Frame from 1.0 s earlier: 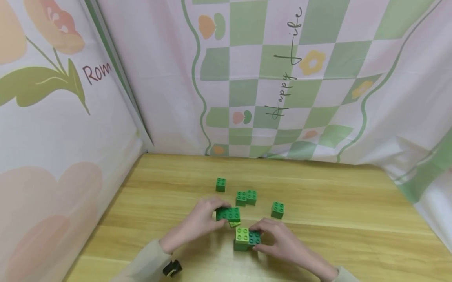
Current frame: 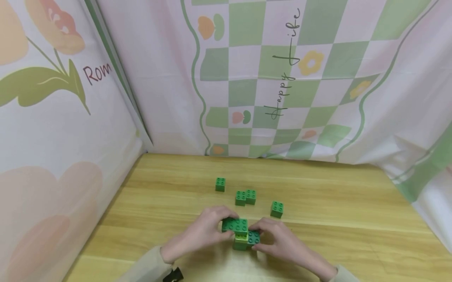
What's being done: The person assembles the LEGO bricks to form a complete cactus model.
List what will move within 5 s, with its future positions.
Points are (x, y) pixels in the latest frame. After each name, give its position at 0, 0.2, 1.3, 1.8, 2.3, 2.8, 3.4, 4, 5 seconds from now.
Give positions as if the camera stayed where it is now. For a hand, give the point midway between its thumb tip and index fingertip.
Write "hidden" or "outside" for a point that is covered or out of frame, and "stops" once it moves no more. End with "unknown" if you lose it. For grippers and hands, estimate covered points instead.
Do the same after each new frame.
left hand: (245, 227) (246, 229) (247, 231) (249, 232) (250, 232) (250, 232) (250, 232) (241, 212) (237, 209)

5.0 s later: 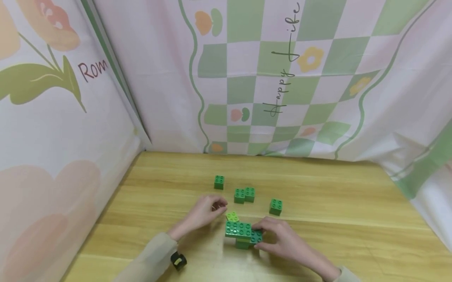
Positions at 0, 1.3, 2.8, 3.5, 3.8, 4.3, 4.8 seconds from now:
left hand: (236, 207) (228, 192) (229, 184) (229, 182) (229, 183) (229, 180) (228, 186)

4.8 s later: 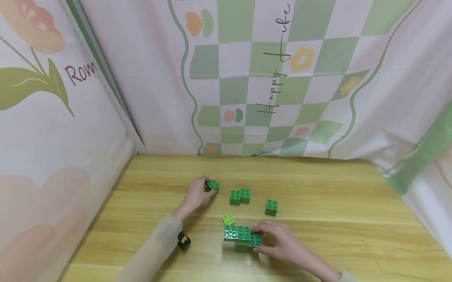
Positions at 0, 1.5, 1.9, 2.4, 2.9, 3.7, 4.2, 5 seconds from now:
green 2x2 brick: (212, 186) (216, 212) (219, 218) (222, 224) (223, 225) stops
left hand: (223, 187) (227, 212) (230, 219) (233, 225) (234, 227) stops
right hand: (260, 240) (260, 241) (261, 241) (260, 241) (258, 239) (252, 233) stops

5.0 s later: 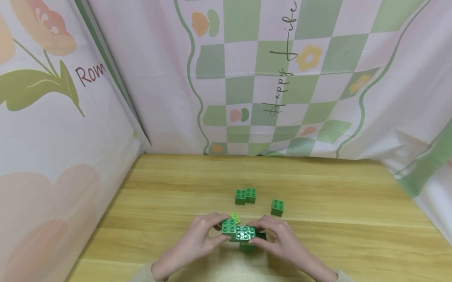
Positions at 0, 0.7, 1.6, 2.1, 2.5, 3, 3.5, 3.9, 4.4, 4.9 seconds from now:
long green 2x4 brick: (243, 233) (243, 234) (243, 234) (243, 234) (243, 234) (243, 234) (241, 234) (236, 236) stops
green 2x2 brick: (229, 227) (228, 227) (228, 228) (228, 227) (228, 227) (229, 228) (226, 228) (221, 230) stops
right hand: (257, 234) (257, 234) (256, 234) (257, 234) (257, 234) (258, 234) (265, 222) (260, 219) (252, 219) (246, 218)

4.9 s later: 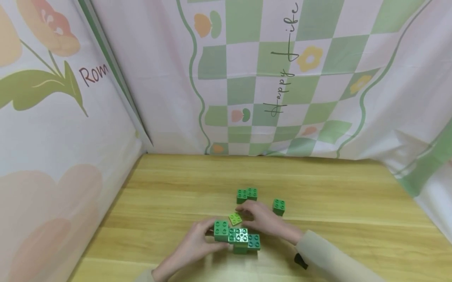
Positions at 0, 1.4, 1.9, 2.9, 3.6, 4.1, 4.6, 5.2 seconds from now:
lime green 2x2 plate: (235, 219) (234, 221) (235, 221) (249, 217) (258, 225) (260, 234) (260, 238) (260, 238)
left hand: (240, 236) (240, 237) (240, 237) (240, 240) (241, 239) (244, 242) (249, 243) (249, 240)
right hand: (248, 217) (245, 221) (246, 220) (260, 219) (270, 226) (273, 233) (271, 237) (270, 239)

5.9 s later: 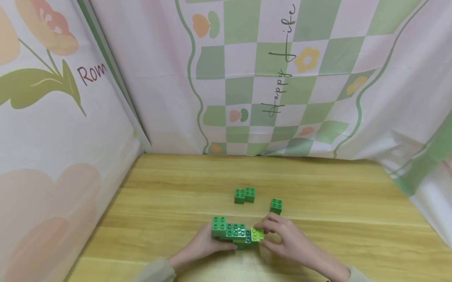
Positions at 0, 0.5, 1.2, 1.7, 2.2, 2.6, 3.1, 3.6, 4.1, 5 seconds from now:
right hand: (267, 234) (266, 235) (266, 237) (266, 237) (265, 238) (265, 237) (267, 233) (279, 211) (286, 204) (286, 205)

